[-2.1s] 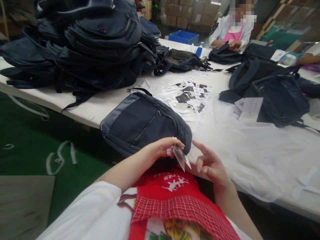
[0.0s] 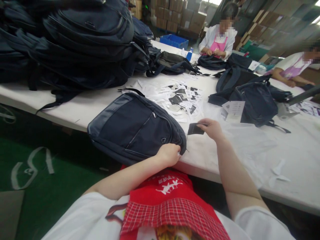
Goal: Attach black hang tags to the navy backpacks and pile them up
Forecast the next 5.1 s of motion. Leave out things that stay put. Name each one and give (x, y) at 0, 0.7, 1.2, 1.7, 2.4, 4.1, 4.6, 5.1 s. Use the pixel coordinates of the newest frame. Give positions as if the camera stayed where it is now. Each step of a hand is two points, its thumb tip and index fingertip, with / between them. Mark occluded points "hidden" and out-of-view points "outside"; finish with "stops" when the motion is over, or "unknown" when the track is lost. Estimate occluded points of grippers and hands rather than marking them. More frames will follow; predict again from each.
navy backpack with grey panel: (136, 129) (136, 126) (157, 116) (149, 121) (135, 129) (282, 54) (249, 87) (249, 87)
black and white hang tag: (195, 129) (199, 140) (208, 138) (208, 138) (208, 138) hidden hidden hidden
white cloth: hidden (177, 152) (173, 152) (170, 152) (174, 152) hidden (149, 138) (161, 145)
right hand: (197, 126)/(197, 125) (190, 150)/(190, 150) (184, 150)/(179, 147) (188, 142)/(184, 139) (186, 140)/(184, 139) outside/(317, 67) (176, 135)/(175, 129) (167, 137)/(166, 138)

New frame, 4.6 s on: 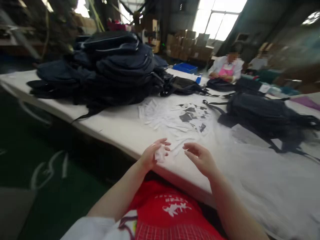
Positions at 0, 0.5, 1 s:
white cloth: (160, 154) (170, 162) (174, 153)
left hand: (162, 146)/(165, 142) (171, 162)/(172, 156) (163, 150)/(164, 153)
right hand: (186, 153)/(184, 147) (177, 154)/(175, 155) (189, 146)/(188, 149)

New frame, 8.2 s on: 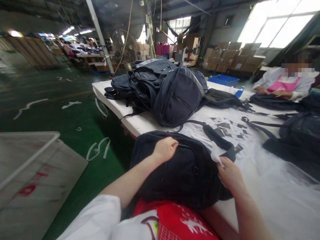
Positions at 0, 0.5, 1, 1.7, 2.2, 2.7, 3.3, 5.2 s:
white cloth: (217, 157) (229, 158) (163, 139) (181, 145) (209, 145) (232, 175) (231, 183) hidden
navy backpack: (175, 170) (177, 176) (170, 187) (174, 186) (167, 170) (171, 171) (176, 166) (158, 173)
left hand: (178, 146)/(179, 146) (160, 144)/(157, 140) (159, 161)/(156, 150) (161, 159)/(158, 148) (156, 147)/(152, 137) (169, 137)/(172, 127) (222, 167)/(211, 179) (201, 237)/outside
right hand: (216, 160)/(212, 162) (216, 160)/(214, 161) (163, 148)/(168, 149) (178, 149)/(184, 154) (206, 152)/(213, 158) (224, 176)/(225, 187) (223, 183)/(228, 192) unknown

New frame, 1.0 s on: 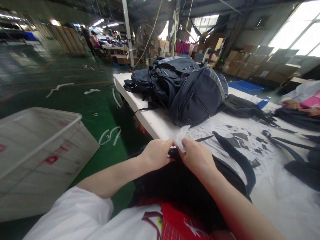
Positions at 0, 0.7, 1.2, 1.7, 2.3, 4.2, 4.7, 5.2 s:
white cloth: (181, 138) (199, 147) (228, 154) (250, 190) (248, 198) hidden hidden (197, 196)
navy backpack: (182, 187) (187, 186) (179, 169) (183, 171) (189, 168) (169, 170) (174, 165) (180, 161)
left hand: (174, 159)/(171, 148) (175, 157)/(173, 146) (170, 144)/(167, 134) (185, 137)/(188, 128) (239, 179)/(224, 189) outside unknown
right hand: (180, 147)/(184, 149) (195, 151)/(200, 157) (225, 160)/(231, 167) (240, 189)/(239, 200) (239, 195)/(243, 207) unknown

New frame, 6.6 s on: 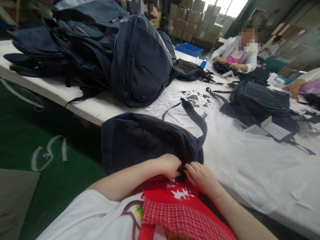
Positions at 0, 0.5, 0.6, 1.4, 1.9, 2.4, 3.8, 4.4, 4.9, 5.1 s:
white cloth: (173, 179) (174, 172) (174, 171) (176, 159) (169, 131) (171, 135) (160, 139) (174, 144) (189, 150) (190, 147)
navy backpack: (147, 143) (148, 144) (147, 144) (139, 142) (134, 139) (138, 140) (134, 143) (138, 141) stops
black and white hang tag: hidden hidden hidden hidden hidden hidden (209, 115) (197, 133) (203, 138) (201, 137)
left hand: (181, 176)/(177, 173) (196, 167)/(188, 168) (195, 167)/(188, 168) (184, 145)/(176, 153) (176, 122)/(171, 128) (177, 126)/(172, 131) (162, 135)/(164, 131) (186, 135)/(194, 126) (198, 146)/(202, 142) (195, 149)/(201, 143)
right hand: (187, 171)/(187, 171) (203, 167)/(196, 163) (204, 158)/(197, 154) (144, 104)/(141, 94) (196, 138)/(195, 138) (190, 138)/(195, 130) (224, 115)/(220, 118) (212, 142)/(210, 142) (208, 140)/(208, 139) (208, 141)/(209, 142)

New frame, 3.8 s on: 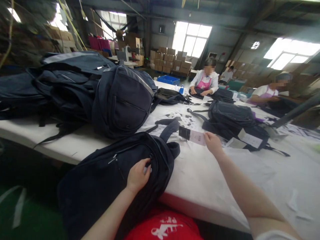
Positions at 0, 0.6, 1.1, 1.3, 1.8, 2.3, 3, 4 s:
white cloth: (147, 170) (162, 175) (177, 180) (177, 176) (173, 178) (167, 162) (168, 171) (169, 169)
navy backpack: (115, 183) (121, 178) stops
black and white hang tag: (192, 135) (183, 158) (188, 162) (187, 162) (192, 161) (187, 159) (190, 162) (189, 164)
left hand: (149, 166)/(150, 161) (172, 162)/(178, 152) (185, 172)/(188, 167) (182, 178)/(188, 168) (179, 163)/(181, 165) (167, 152)/(168, 156) (173, 158)/(168, 164) (173, 165)/(178, 162)
right hand: (205, 134)/(202, 137) (198, 165)/(197, 164) (194, 164)/(194, 162) (194, 165)/(195, 165) (200, 164)/(202, 164) (200, 164)/(201, 164) (200, 163)/(203, 164) (198, 164)/(199, 164)

